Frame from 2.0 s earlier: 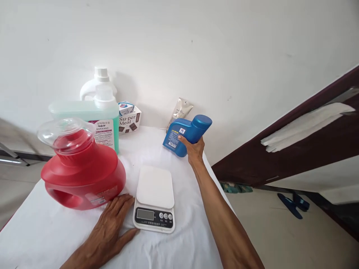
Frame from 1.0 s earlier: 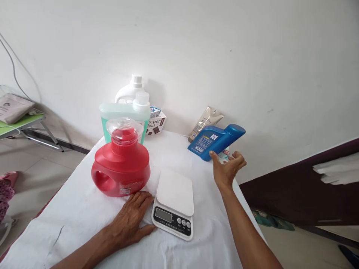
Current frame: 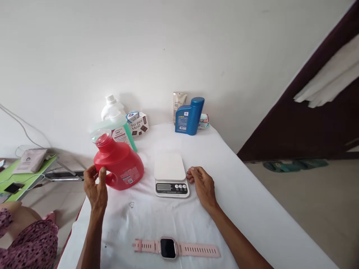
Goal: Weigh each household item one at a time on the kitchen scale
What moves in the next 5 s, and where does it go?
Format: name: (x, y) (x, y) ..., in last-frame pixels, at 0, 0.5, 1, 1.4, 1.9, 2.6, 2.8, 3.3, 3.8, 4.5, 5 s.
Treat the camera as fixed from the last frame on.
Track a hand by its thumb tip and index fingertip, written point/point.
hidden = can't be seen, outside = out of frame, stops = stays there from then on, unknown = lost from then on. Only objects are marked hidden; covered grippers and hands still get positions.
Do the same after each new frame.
red detergent jug: (118, 162) (122, 164) (148, 142) (164, 143) (169, 142) (169, 143) (169, 143) (169, 143) (172, 144) (203, 125) (194, 120)
left hand: (102, 166)/(98, 167) (104, 166)/(101, 181) (126, 142)/(122, 157) (149, 138)/(141, 151) (153, 141)/(149, 154) (139, 160)/(137, 168) (140, 161)/(138, 168) (139, 158)/(139, 163) (165, 140)/(150, 152) (196, 111)/(184, 126) (187, 113)/(180, 124)
right hand: (191, 166)/(189, 173) (203, 158)/(196, 170) (204, 158)/(197, 170) (204, 157)/(197, 170) (203, 158)/(196, 170) (200, 160)/(194, 171) (199, 159)/(195, 171) (200, 159)/(195, 171) (205, 158)/(199, 170) (207, 157)/(199, 170) (202, 159)/(196, 172)

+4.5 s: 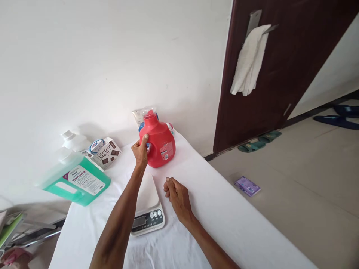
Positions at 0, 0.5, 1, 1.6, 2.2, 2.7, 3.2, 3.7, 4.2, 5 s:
translucent jug of green liquid: (76, 178) (76, 178) (76, 178) (72, 195) (101, 178) (120, 168) (121, 168) (121, 168) (121, 168) (118, 171)
left hand: (145, 133)/(141, 148) (141, 134)/(140, 146) (62, 176)/(42, 183) (64, 193)/(55, 211) (85, 184)/(78, 204) (108, 175)/(102, 190) (85, 195)/(99, 200) (105, 199)/(106, 208) (107, 199)/(107, 208) (106, 175)/(105, 189)
right hand: (166, 176)/(165, 190) (164, 179)/(164, 192) (160, 181)/(163, 193) (158, 180)/(162, 193) (161, 179)/(163, 192) stops

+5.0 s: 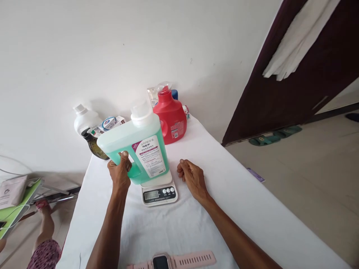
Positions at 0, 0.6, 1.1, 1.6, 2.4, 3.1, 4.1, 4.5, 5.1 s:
translucent jug of green liquid: (137, 148) (127, 126) (136, 119) (143, 113) stops
small white and blue soap box: (109, 123) (109, 123) (109, 123) (109, 123) (112, 124) (153, 174) (152, 175) (152, 175) (141, 149)
left hand: (127, 150)/(123, 163) (117, 123)/(117, 138) unknown

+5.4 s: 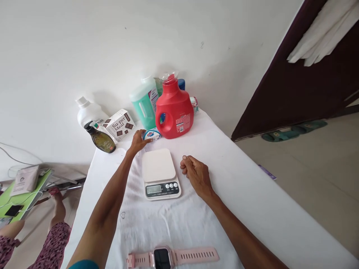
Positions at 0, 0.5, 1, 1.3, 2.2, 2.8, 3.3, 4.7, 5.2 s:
white Super Meal box: (120, 125) (122, 123) (124, 123) (120, 115) (151, 159) (152, 157) (152, 157) (136, 123) (139, 127)
left hand: (151, 140)/(147, 133) (126, 126)/(115, 115) (127, 127)/(116, 119) (121, 122)/(107, 115) (138, 151)/(133, 138) (128, 167)/(128, 171) (132, 168)/(130, 172) (134, 130)/(122, 126) (139, 135)/(126, 129)

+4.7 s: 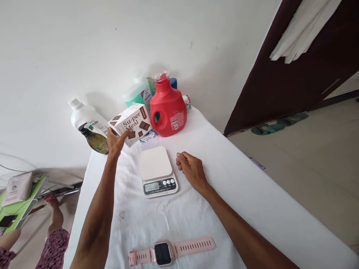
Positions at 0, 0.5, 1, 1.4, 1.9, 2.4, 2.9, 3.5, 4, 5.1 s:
white Super Meal box: (131, 123) (134, 127) (140, 118) (138, 121) stops
dark olive pump bottle: (96, 141) (96, 141) (96, 141) (96, 141) (96, 141) (98, 146) (106, 153) (147, 152) (150, 152) (150, 153)
left hand: (130, 130)/(118, 127) (135, 135)/(122, 130) (146, 132)/(133, 127) (142, 134)/(130, 130) (102, 139)/(79, 138) (109, 149)/(99, 150) (120, 160)/(113, 154) (160, 164)/(147, 155) (119, 161)/(125, 160) (129, 165)/(130, 166)
right hand: (177, 152)/(180, 165) (177, 152)/(180, 165) (176, 153)/(179, 165) (176, 152)/(179, 165) (174, 154)/(178, 165) (174, 153)/(178, 165) (175, 154)/(179, 166) (177, 154)/(181, 165) (174, 155)/(178, 166) (140, 172)/(161, 144)

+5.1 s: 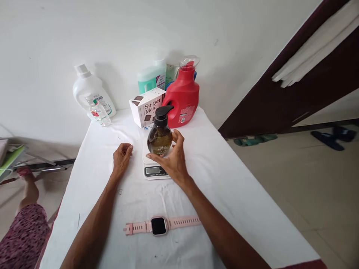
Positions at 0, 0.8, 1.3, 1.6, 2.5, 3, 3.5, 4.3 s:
dark olive pump bottle: (160, 137) (189, 120) (184, 117) stops
small clear bottle with white cap: (99, 111) (99, 111) (99, 111) (99, 111) (101, 118) (153, 135) (158, 132) (154, 132)
left hand: (132, 146)/(131, 148) (132, 147)/(132, 150) (132, 147)/(132, 149) (126, 140)/(125, 141) (109, 122)/(98, 124) (160, 144)/(149, 134) (158, 138)/(151, 130) (136, 141)/(135, 144)
right hand: (148, 153)/(173, 130) (173, 129)/(194, 116) (168, 127)/(190, 113) (171, 133)/(194, 122) (185, 129)/(193, 126) (187, 128)/(193, 127) stops

